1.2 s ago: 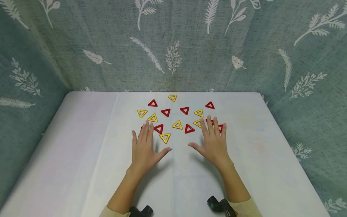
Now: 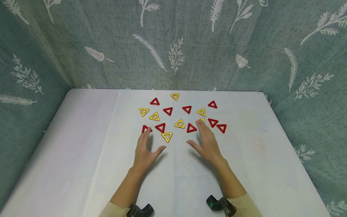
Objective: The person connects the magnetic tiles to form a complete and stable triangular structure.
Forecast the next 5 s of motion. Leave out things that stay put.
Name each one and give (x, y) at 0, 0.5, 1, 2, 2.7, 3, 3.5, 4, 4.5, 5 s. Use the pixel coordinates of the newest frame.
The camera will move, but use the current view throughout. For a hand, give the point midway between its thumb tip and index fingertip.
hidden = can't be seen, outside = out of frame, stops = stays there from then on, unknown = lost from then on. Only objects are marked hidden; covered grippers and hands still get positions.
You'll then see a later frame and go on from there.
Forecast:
yellow triangular magnetic tile: (167, 137) (167, 137) (167, 137) (168, 136) (171, 140) (171, 140) (172, 140) (174, 141) stops
red triangular magnetic tile: (191, 128) (191, 128) (191, 128) (192, 128) (192, 131) (192, 134) (187, 139) (185, 141) (184, 142) (182, 143)
left hand: (154, 138) (159, 139) (163, 137) (162, 137) (165, 139) (165, 140) (166, 141) (168, 141) (170, 142) (170, 143)
right hand: (188, 132) (187, 130) (188, 129) (186, 128) (185, 132) (185, 134) (182, 140) (180, 141) (179, 142) (178, 144)

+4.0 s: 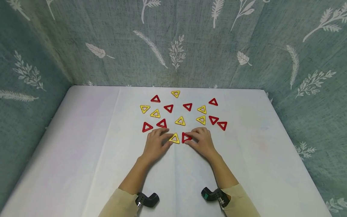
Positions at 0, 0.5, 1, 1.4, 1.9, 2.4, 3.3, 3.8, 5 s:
red triangular magnetic tile: (186, 138) (185, 140) (182, 140) (181, 141) (180, 141) stops
yellow triangular magnetic tile: (181, 121) (181, 121) (181, 121) (181, 121) (181, 121) (181, 121) (181, 121) (180, 122) (182, 128)
right hand: (181, 138) (180, 140) (178, 141) (177, 142) (178, 138) (180, 130) (178, 122) (176, 121) (178, 127)

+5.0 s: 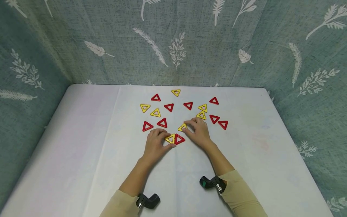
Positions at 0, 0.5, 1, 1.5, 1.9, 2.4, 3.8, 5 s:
right hand: (179, 126) (180, 128) (179, 129) (179, 129) (182, 128) (194, 120) (196, 113) (194, 119)

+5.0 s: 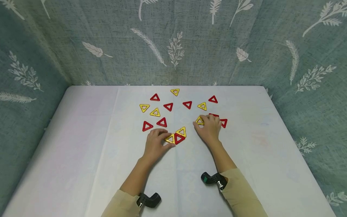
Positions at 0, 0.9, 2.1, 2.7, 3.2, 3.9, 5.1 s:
yellow triangular magnetic tile: (171, 139) (170, 139) (171, 140) (173, 141) (176, 142) (178, 148) (177, 149)
yellow triangular magnetic tile: (200, 121) (200, 129) (194, 139) (190, 141) stops
right hand: (193, 119) (192, 128) (188, 138) (184, 142) (184, 141) (184, 142) (187, 141)

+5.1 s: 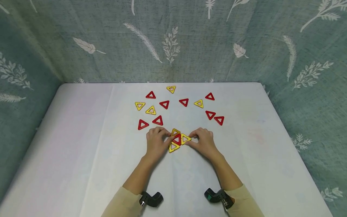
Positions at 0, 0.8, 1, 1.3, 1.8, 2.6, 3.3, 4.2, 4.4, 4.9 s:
yellow triangular magnetic tile: (173, 147) (175, 149) (175, 149) (175, 149) (175, 149) (175, 149) (174, 149) (180, 149) stops
yellow triangular magnetic tile: (176, 132) (174, 135) (174, 135) (174, 135) (174, 136) (175, 137) stops
right hand: (183, 139) (181, 140) (181, 140) (180, 139) (179, 140) (177, 141) stops

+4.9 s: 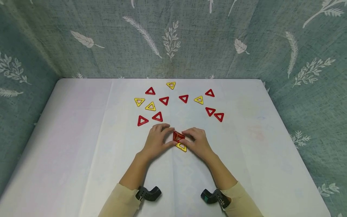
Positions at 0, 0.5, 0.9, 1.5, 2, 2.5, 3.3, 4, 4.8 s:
yellow triangular magnetic tile: (182, 146) (185, 141) (187, 138) (186, 135) (186, 135) (186, 136) (187, 136) (185, 137) (184, 136)
right hand: (176, 137) (177, 139) (179, 138) (184, 136) (183, 136) (183, 137) (184, 136) (184, 138) (179, 136)

